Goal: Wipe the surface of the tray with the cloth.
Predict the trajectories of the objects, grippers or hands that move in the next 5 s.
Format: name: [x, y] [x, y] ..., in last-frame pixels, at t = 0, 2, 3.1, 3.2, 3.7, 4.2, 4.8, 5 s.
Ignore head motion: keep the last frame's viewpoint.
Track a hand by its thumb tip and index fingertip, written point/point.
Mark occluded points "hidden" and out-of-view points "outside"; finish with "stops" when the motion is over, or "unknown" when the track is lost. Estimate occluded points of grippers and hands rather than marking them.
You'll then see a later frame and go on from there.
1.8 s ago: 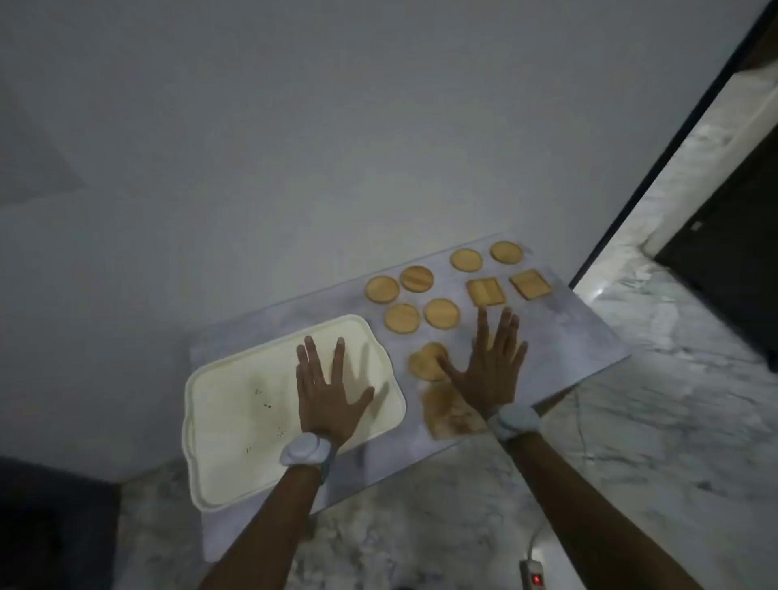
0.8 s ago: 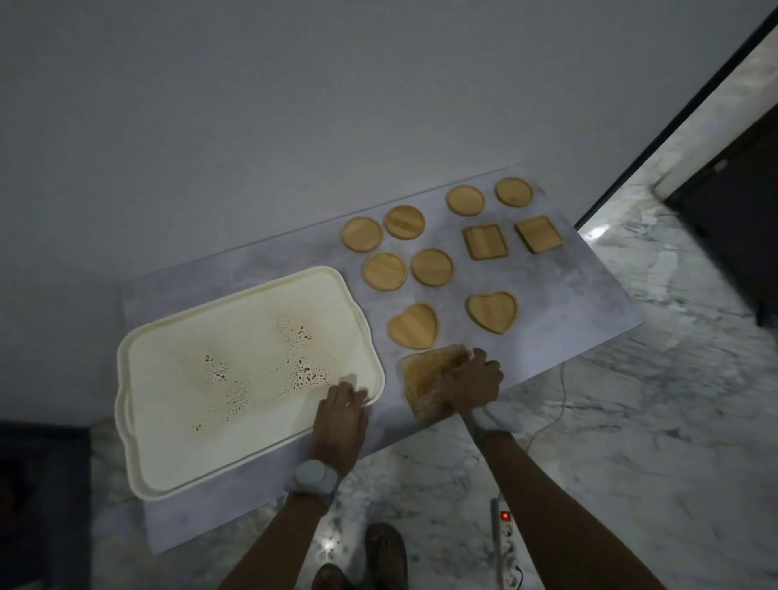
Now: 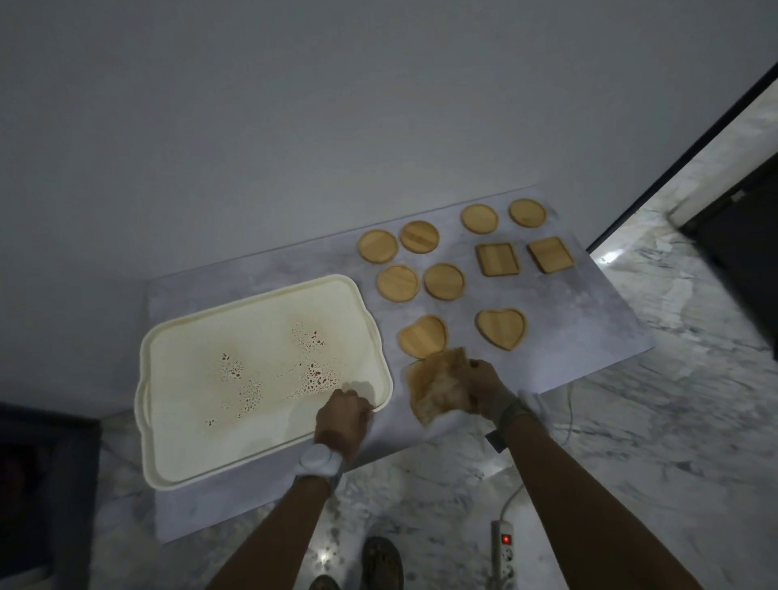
brown stained cloth: [438, 384] [299, 304] [175, 337] [165, 337] [160, 351] [186, 358] [270, 331] [291, 323]
left hand: [367, 408]/[367, 408] [137, 390]/[140, 394] [128, 387]/[136, 400] [126, 391]/[137, 400] [130, 391]/[139, 401] [138, 394]/[142, 394] [146, 400]/[146, 395] [146, 398]/[141, 393]
right hand: [456, 360]/[451, 381] [273, 303]/[293, 294] [137, 343]/[158, 342] [125, 344]/[147, 345] [142, 362]/[148, 363] [181, 374]/[178, 374] [270, 348]/[259, 346] [289, 339]/[279, 336]

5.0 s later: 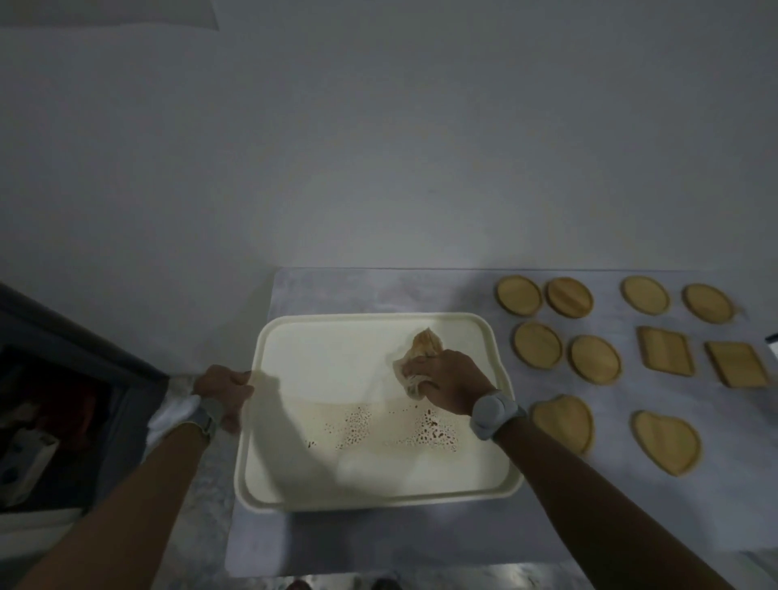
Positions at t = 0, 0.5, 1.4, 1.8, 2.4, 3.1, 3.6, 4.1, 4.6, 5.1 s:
brown stained cloth: [418, 360] [475, 372] [451, 406] [382, 401] [286, 382] [265, 407] [327, 423] [420, 428] [481, 430] [475, 453]
left hand: [248, 394]/[243, 385] [252, 392]/[245, 389] [258, 389]/[254, 391] [252, 387]/[251, 388] [257, 383]/[256, 393] [246, 386]/[256, 379] [251, 385]/[255, 379] [251, 382]/[247, 378] [253, 387]/[249, 387] [253, 385]/[242, 406]
right hand: [419, 380]/[404, 371] [475, 389]/[459, 375] [430, 414]/[446, 405] [366, 412]/[377, 395] [266, 396]/[282, 372] [259, 432]/[253, 419] [324, 449]/[318, 445] [421, 453]/[411, 448] [480, 453]/[468, 454] [462, 458]/[466, 452]

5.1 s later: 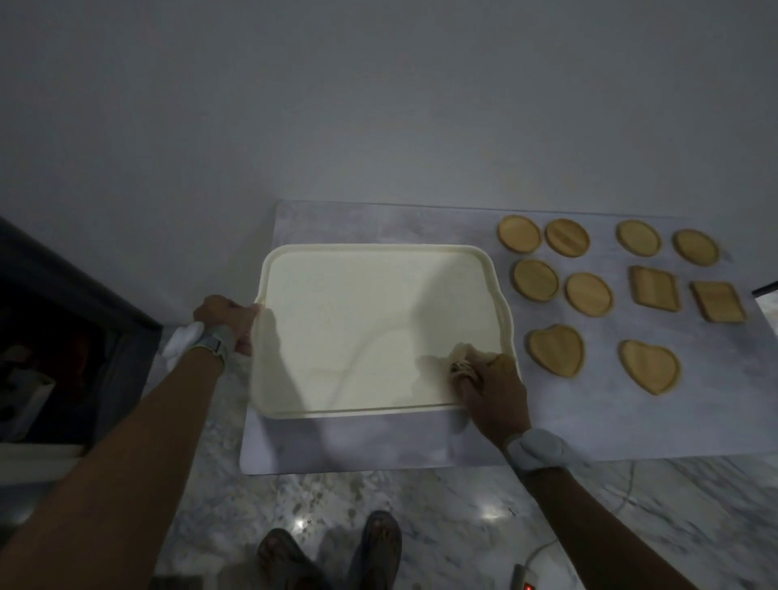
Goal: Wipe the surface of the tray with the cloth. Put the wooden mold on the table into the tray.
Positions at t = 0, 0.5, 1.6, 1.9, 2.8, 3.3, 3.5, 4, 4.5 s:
brown stained cloth: [477, 367] [419, 370] [282, 379] [279, 386] [444, 350] [559, 407] [569, 415] [578, 412] [579, 408]
left hand: [261, 308]/[250, 327] [263, 311]/[250, 327] [262, 308]/[252, 325] [263, 308]/[254, 325] [297, 274]/[286, 279] [419, 357]/[416, 351] [430, 364]/[422, 357] [498, 364]/[487, 344] [596, 367]/[574, 329]
right hand: [464, 371]/[467, 368] [395, 376]/[407, 380] [246, 381]/[252, 376] [260, 377]/[274, 390] [466, 315]/[446, 327] [599, 381]/[580, 392] [618, 395]/[593, 402] [634, 394]/[624, 408] [676, 390]/[679, 335]

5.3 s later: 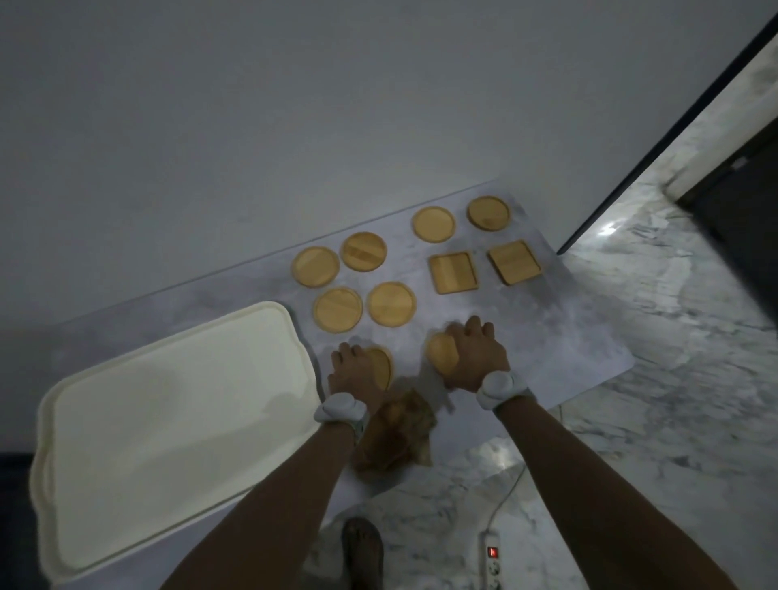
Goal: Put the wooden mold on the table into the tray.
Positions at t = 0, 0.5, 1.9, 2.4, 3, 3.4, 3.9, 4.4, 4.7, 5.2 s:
heart-shaped wooden mold: [368, 367] [275, 333] [98, 402] [91, 399] [85, 407] stops
heart-shaped wooden mold: [452, 353] [342, 310] [155, 381] [164, 377] stops
round wooden mold: [338, 309] [338, 309] [338, 309] [338, 309] [338, 309] [338, 309] [333, 307] [338, 307] [326, 302] [236, 328]
round wooden mold: [391, 304] [391, 304] [391, 304] [391, 304] [391, 304] [391, 304] [388, 300] [391, 302] [373, 291] [284, 307]
left hand: [402, 388]/[358, 352] [296, 375]/[260, 316] [99, 434]/[79, 386] [92, 425]/[65, 377] [156, 343]/[140, 279] [297, 341]/[282, 285] [348, 327]/[332, 309] [348, 294]/[336, 272] [331, 294]/[316, 264] [238, 348]/[219, 308]
right hand: [446, 389]/[456, 333] [344, 347]/[344, 282] [132, 413]/[130, 360] [141, 407]/[136, 355] [241, 343]/[252, 268] [353, 324]/[362, 259] [373, 318]/[372, 268] [374, 295]/[382, 276] [365, 316]/[360, 264] [274, 332]/[261, 283]

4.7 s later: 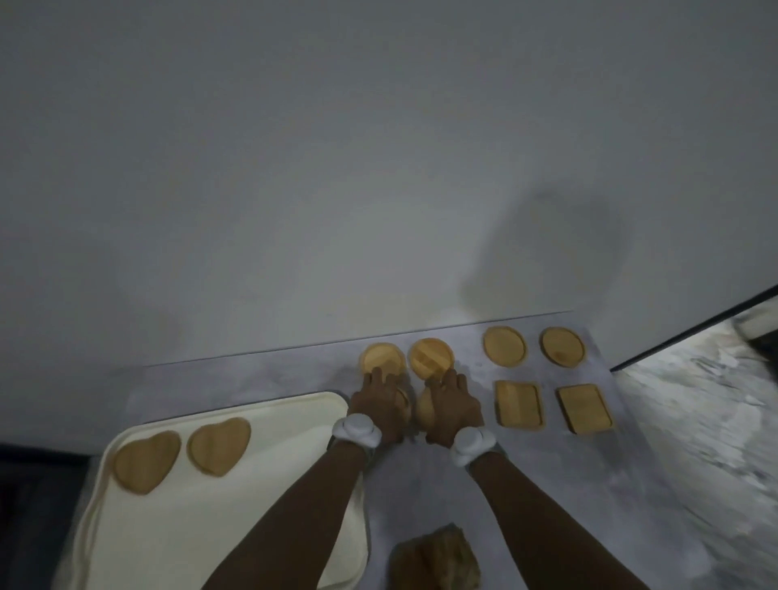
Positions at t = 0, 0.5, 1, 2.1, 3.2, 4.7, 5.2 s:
round wooden mold: [389, 408] [298, 414] [282, 428] [275, 434] [275, 428] [273, 436] [273, 436]
round wooden mold: [438, 408] [351, 406] [326, 420] stops
round wooden mold: [382, 360] [382, 360] [382, 360] [382, 360] [382, 360] [371, 362] [263, 404]
round striped wooden mold: [430, 358] [430, 358] [430, 358] [430, 358] [430, 358] [421, 360] [318, 392]
left hand: [402, 412]/[392, 375] [303, 448]/[293, 398] [289, 462]/[277, 402] [282, 457]/[271, 407] [297, 431]/[284, 385] [379, 373]/[373, 342] [251, 457]/[247, 390]
right hand: [430, 441]/[434, 382] [341, 441]/[338, 383] [315, 444]/[313, 392] [320, 464]/[325, 429] [321, 432]/[336, 379] [415, 388]/[419, 339] [307, 438]/[313, 375]

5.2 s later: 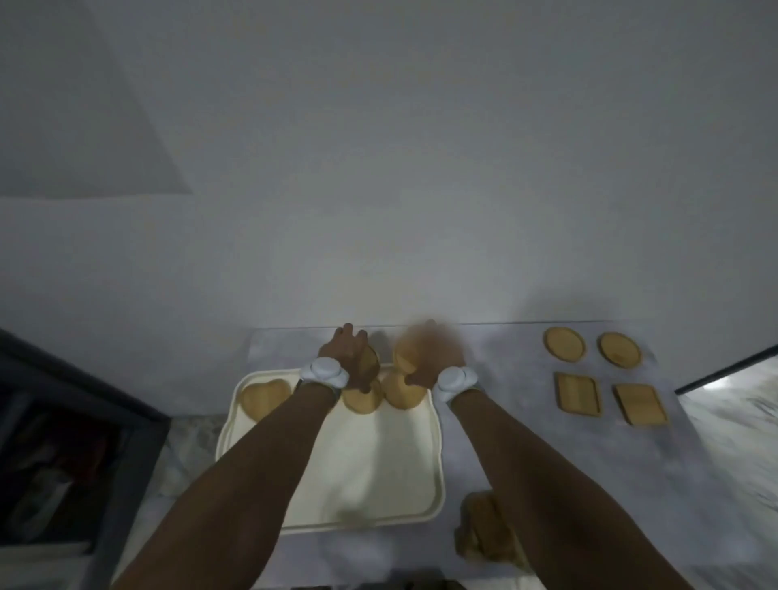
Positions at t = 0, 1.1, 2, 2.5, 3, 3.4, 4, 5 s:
round wooden mold: [361, 362] [257, 455] [248, 447] stops
round striped wooden mold: [412, 354] [306, 451] [303, 447] stops
square wooden mold: [577, 394] [577, 394] [577, 394] [577, 394] [580, 395] [575, 396] [536, 387] [363, 443]
square wooden mold: [639, 404] [639, 404] [639, 404] [639, 404] [643, 407] [642, 401] [597, 392] [415, 435]
left hand: [368, 391]/[363, 341] [250, 452]/[251, 433] [394, 376]/[387, 333] [559, 410]/[546, 356] [601, 414]/[588, 365] [596, 413]/[589, 368] [561, 415]/[547, 358] [367, 475]/[362, 411]
right hand: [410, 382]/[414, 336] [296, 474]/[298, 425] [451, 396]/[471, 342] [627, 414]/[636, 361] [647, 418]/[636, 376] [641, 384]/[639, 377] [613, 413]/[601, 360] [418, 453]/[413, 403]

